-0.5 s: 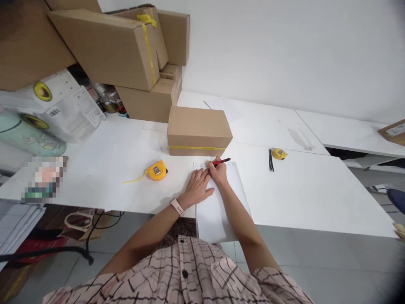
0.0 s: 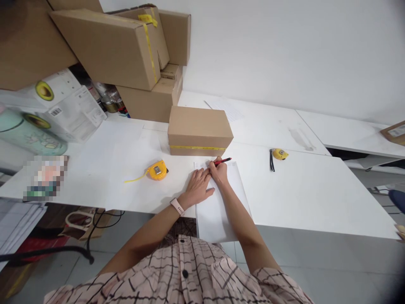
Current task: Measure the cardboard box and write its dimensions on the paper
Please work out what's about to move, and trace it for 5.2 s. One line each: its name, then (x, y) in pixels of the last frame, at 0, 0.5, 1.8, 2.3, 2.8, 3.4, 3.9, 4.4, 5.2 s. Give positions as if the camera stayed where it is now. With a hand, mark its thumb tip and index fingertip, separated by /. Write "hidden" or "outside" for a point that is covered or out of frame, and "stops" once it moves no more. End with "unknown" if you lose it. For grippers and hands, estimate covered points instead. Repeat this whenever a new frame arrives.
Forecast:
red and black pen: (221, 162) (221, 162) (220, 184) stops
orange-yellow tape measure with yellow strap: (158, 171) (158, 171) (186, 134) (151, 114) (155, 115) (202, 158) (204, 151) (204, 153) (168, 126)
small cardboard box with yellow tape: (200, 131) (200, 131) (200, 131) (200, 131) (200, 131) (200, 131) (200, 131) (200, 131) (209, 133)
left hand: (213, 189)/(212, 176) (213, 188)/(213, 175) (186, 134)/(183, 123) (152, 106)/(153, 108) (156, 106)/(158, 110) (205, 148)/(209, 157) (207, 137)/(208, 145) (208, 141)/(208, 149) (168, 115)/(170, 118)
right hand: (212, 162)/(215, 165) (212, 162)/(215, 165) (232, 127)/(234, 138) (228, 117)/(231, 124) (221, 120)/(227, 127) (209, 102)/(204, 102) (202, 108)/(200, 113) unknown

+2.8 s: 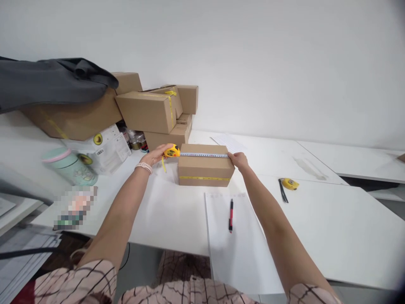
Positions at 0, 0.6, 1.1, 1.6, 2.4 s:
orange-yellow tape measure with yellow strap: (172, 152) (212, 188) (213, 182) (214, 183) (183, 160)
small cardboard box with yellow tape: (205, 165) (205, 165) (205, 165) (205, 165) (216, 167)
left hand: (175, 146)/(175, 148) (215, 179)/(218, 186) (216, 169)/(217, 176) (217, 173)/(217, 180) (186, 154)/(186, 155)
right hand: (227, 154)/(232, 160) (215, 141)/(211, 141) (210, 145)/(208, 148) unknown

